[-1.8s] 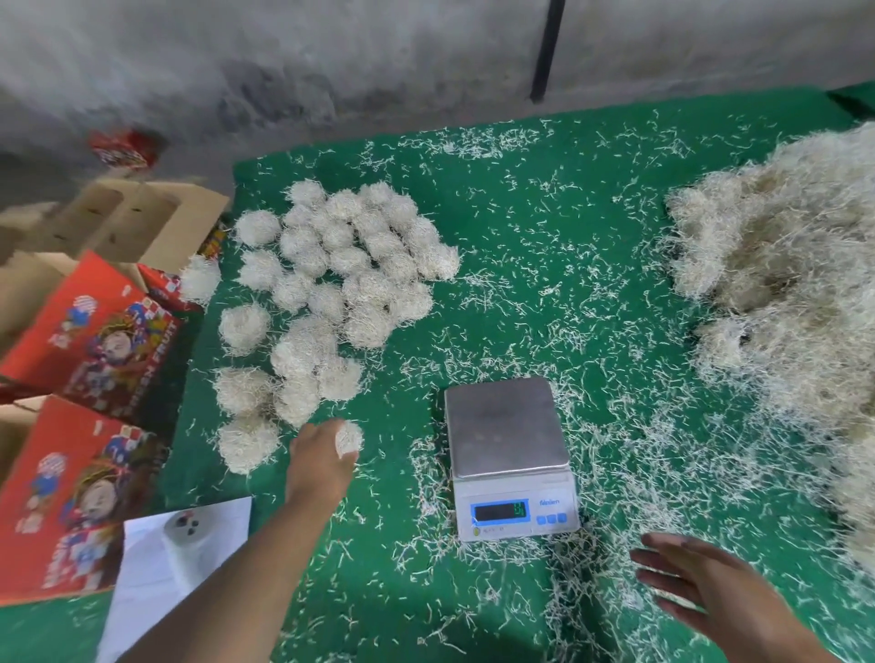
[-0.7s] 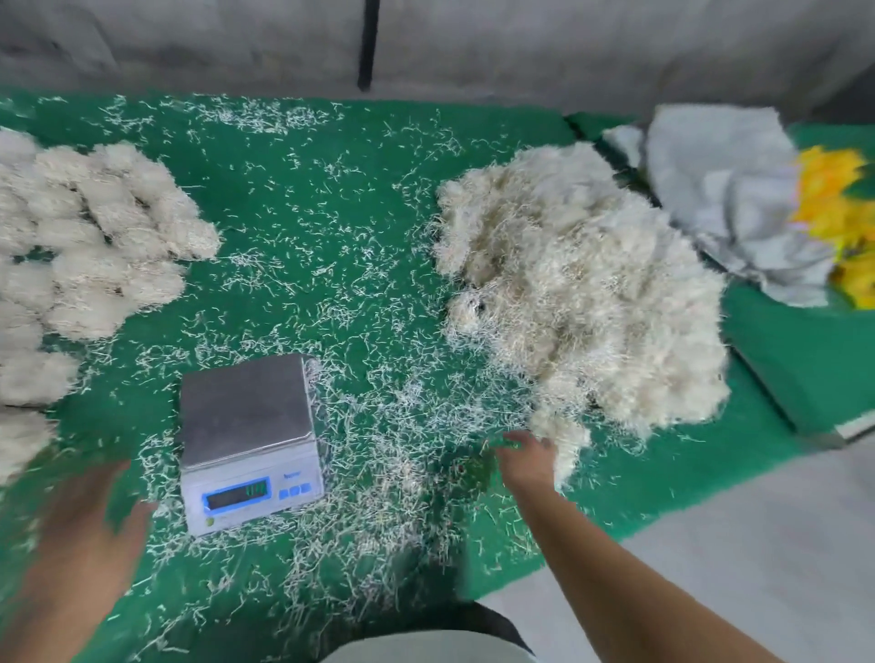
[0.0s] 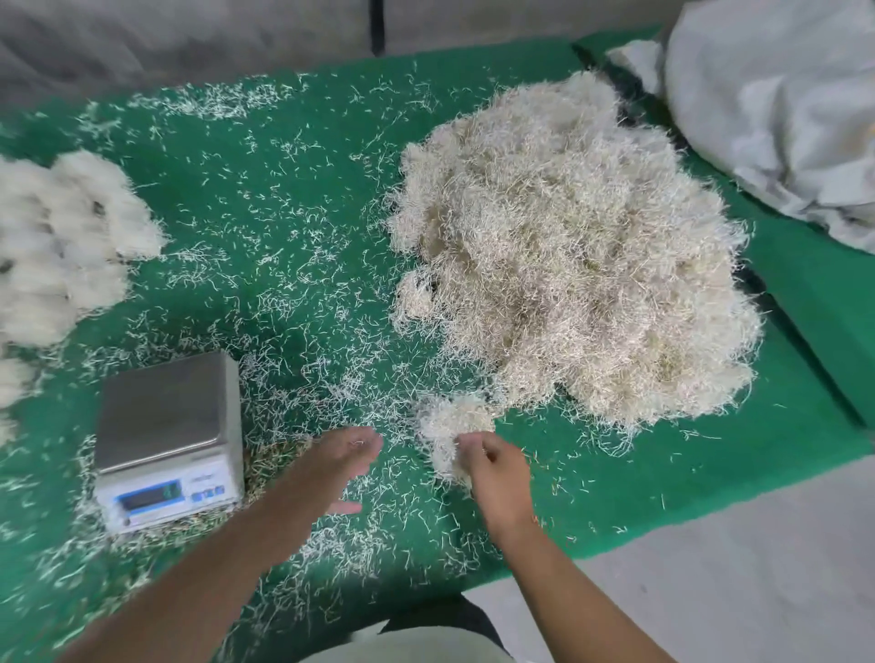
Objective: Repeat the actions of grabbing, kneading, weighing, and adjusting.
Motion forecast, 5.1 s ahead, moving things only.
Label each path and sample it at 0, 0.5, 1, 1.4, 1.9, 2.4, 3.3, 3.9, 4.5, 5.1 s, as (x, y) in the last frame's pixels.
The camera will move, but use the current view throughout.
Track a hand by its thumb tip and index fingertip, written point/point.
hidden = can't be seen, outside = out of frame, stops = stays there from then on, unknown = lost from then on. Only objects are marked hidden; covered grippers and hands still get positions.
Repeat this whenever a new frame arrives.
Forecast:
bunch of white shredded strands: (455, 432) (359, 466) (302, 495) (324, 527) (254, 547) (105, 579) outside outside outside outside
small tuft of white shredded strands: (520, 383) (520, 383) (494, 371) (392, 432) (431, 425) (523, 392) stops
left hand: (381, 455)/(381, 429) (347, 445)/(346, 436) (328, 456)/(320, 484) (384, 476)/(351, 425) (296, 495)/(287, 496) (171, 537)/(170, 505) outside outside outside outside/(79, 328)
right hand: (465, 441)/(454, 451) (456, 416)/(450, 424) (483, 393)/(476, 406) (416, 424)/(402, 451) (453, 425)/(460, 407) (422, 384)/(460, 362) outside outside outside outside

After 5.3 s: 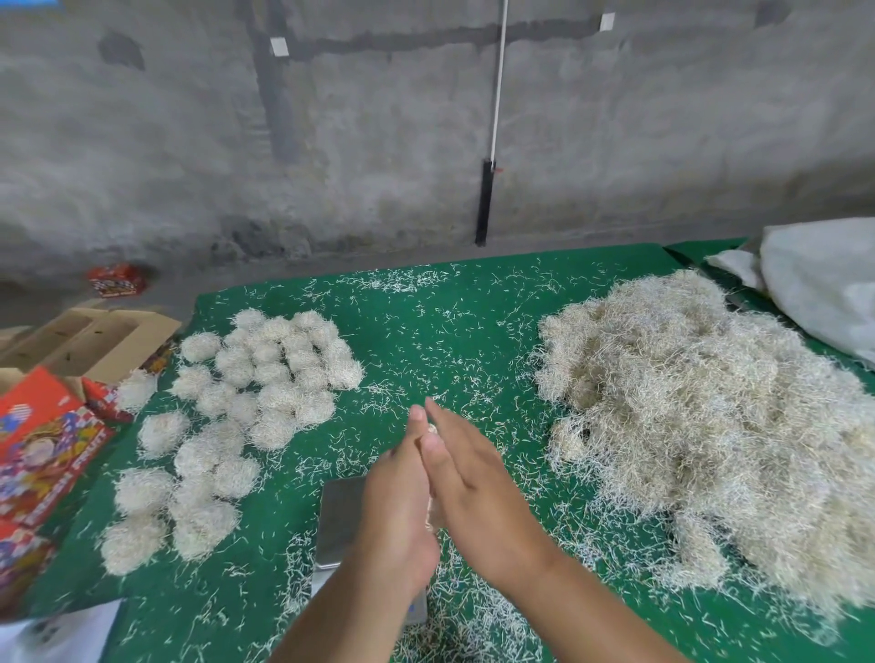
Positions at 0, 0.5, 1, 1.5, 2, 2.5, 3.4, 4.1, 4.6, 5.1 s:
bunch of white shredded strands: (432, 478) (418, 488) (415, 461) (349, 530) (360, 516) (349, 513) stops
left hand: (422, 401)/(452, 425) (391, 458)/(412, 415) (413, 463)/(391, 421) (337, 545)/(324, 515) (342, 530)/(335, 509) (266, 591)/(274, 578) (260, 612)/(267, 600) (472, 599)/(465, 576) (637, 651)/(616, 556) (740, 610)/(715, 571)
right hand: (427, 433)/(424, 394) (418, 439)/(383, 455) (421, 439)/(406, 455) (401, 519)/(397, 534) (448, 613)/(449, 624) (483, 601)/(474, 612) (486, 595)/(474, 606) (618, 662)/outside outside outside

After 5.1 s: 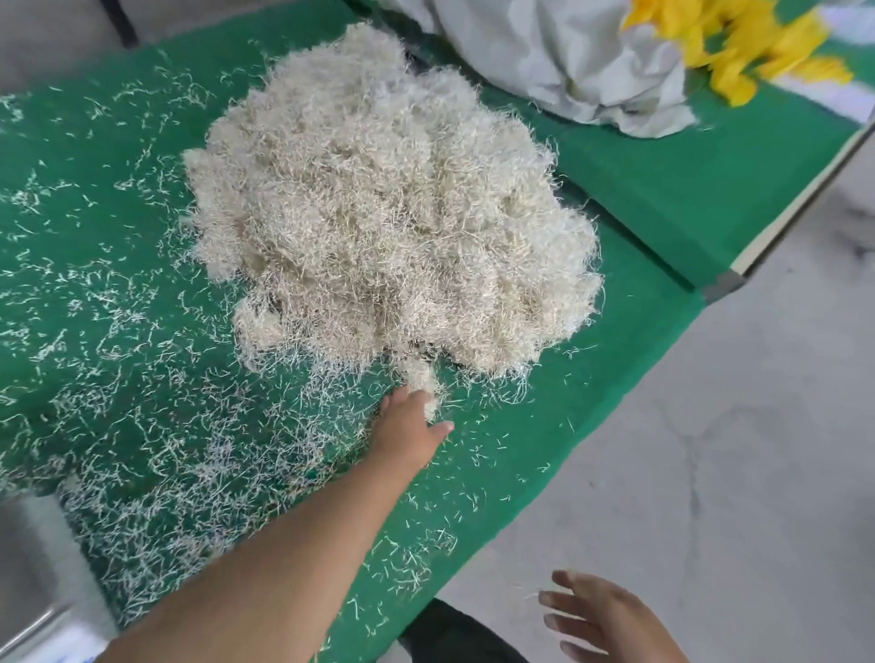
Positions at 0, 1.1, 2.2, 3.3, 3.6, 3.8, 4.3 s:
small tuft of white shredded strands: (420, 383) (134, 590) (279, 471) (272, 485) stops
left hand: (450, 423)/(430, 394) (100, 647)/(124, 649) outside outside outside outside outside
right hand: (564, 583)/(550, 594) (106, 565)/(161, 607) (296, 469)/(327, 477) (282, 631)/(289, 632) (214, 618)/(227, 606) (174, 622)/(189, 609) (230, 609)/(239, 606)

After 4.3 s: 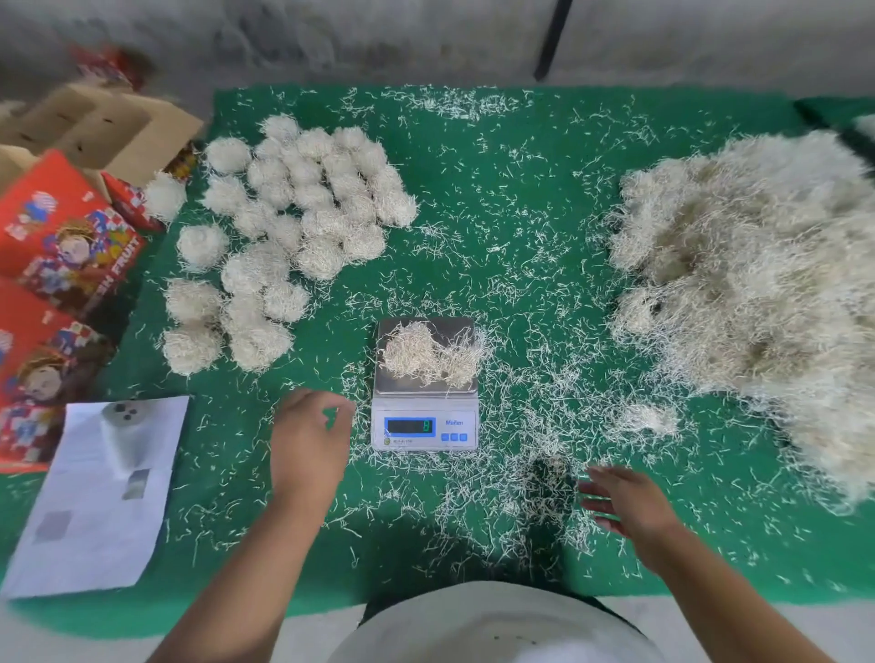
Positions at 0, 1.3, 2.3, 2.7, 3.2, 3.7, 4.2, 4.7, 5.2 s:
small tuft of white shredded strands: (647, 420) (663, 419) (591, 458) (612, 448) (671, 446) stops
left hand: (343, 409)/(353, 410) (656, 430)/(659, 432) (580, 425)/(578, 426) (500, 388)/(508, 403) (419, 344)/(427, 351) (398, 326)/(397, 335) (332, 361)/(330, 373) (370, 353)/(363, 355) (453, 337)/(407, 293)
right hand: (593, 473)/(586, 476) (764, 550)/(750, 551) (615, 455)/(648, 477) (651, 442)/(668, 466) (675, 454)/(703, 462) (674, 510)/(692, 504) (612, 488)/(623, 479) (621, 504)/(628, 495) (609, 523)/(612, 513)

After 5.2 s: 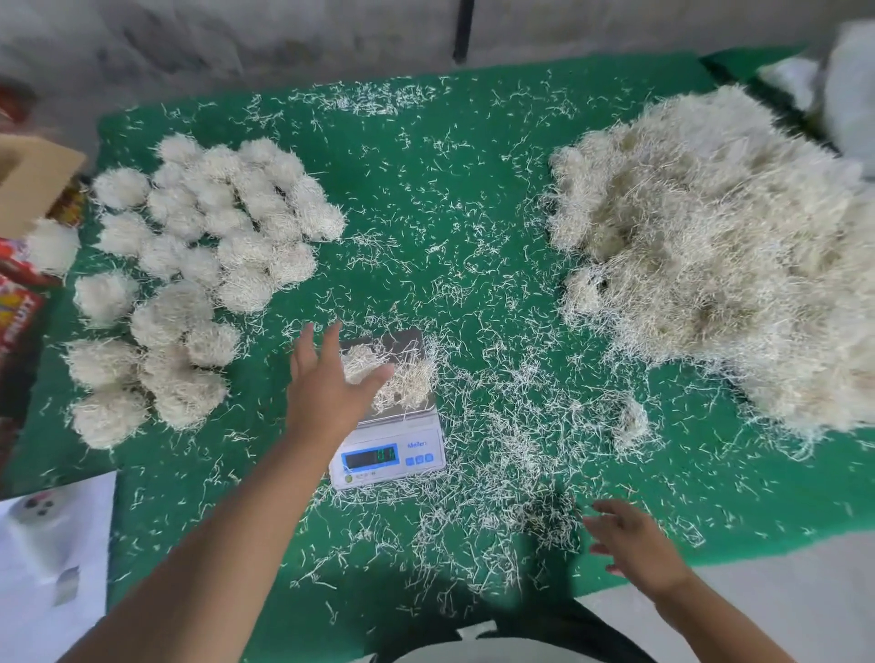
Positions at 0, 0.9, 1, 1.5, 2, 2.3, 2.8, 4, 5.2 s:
bunch of white shredded strands: (383, 376) (400, 373) (399, 364) (502, 302) (569, 111) (601, 112) (661, 114) hidden (377, 422)
left hand: (393, 362)/(337, 320) (388, 364)/(399, 378) (385, 337)/(393, 354) (461, 120)/(440, 191) outside outside outside/(764, 23) (576, 56)/(579, 78) (363, 359)/(385, 346)
right hand: (587, 523)/(589, 509) (616, 500)/(611, 489) (596, 462)/(588, 454) (554, 216)/(461, 236) outside/(480, 6) outside (609, 53)/(618, 66) (635, 36)/(488, 104) (363, 390)/(394, 424)

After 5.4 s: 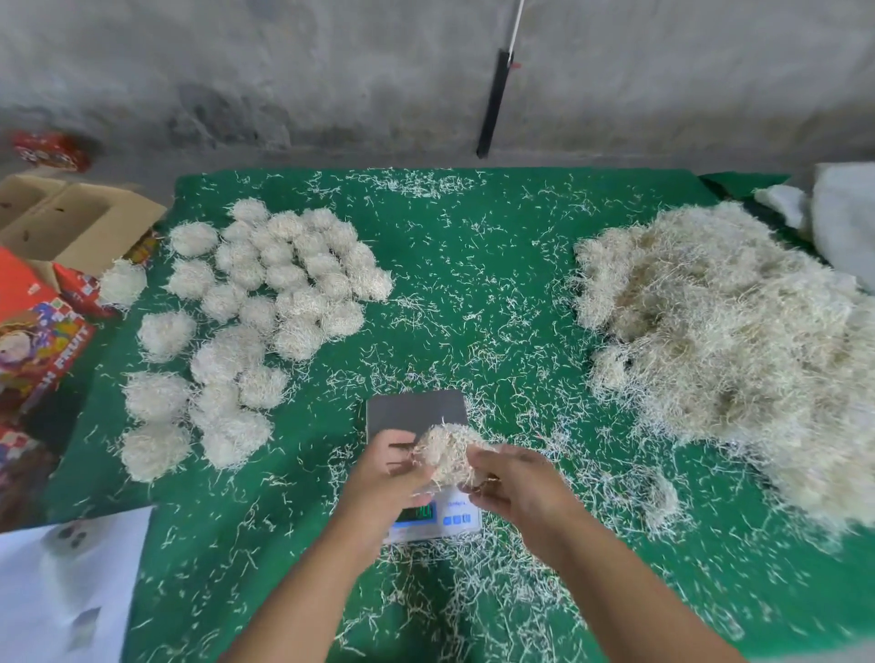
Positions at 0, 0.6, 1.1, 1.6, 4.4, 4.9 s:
bunch of white shredded strands: (448, 457) (425, 432) (432, 437) stops
left hand: (436, 464)/(418, 438) (400, 446)/(397, 432) (331, 490)/(338, 479) (333, 498)/(341, 487) unknown
right hand: (467, 454)/(474, 465) (448, 458)/(442, 448) (508, 479)/(503, 461) (511, 483)/(501, 473) unknown

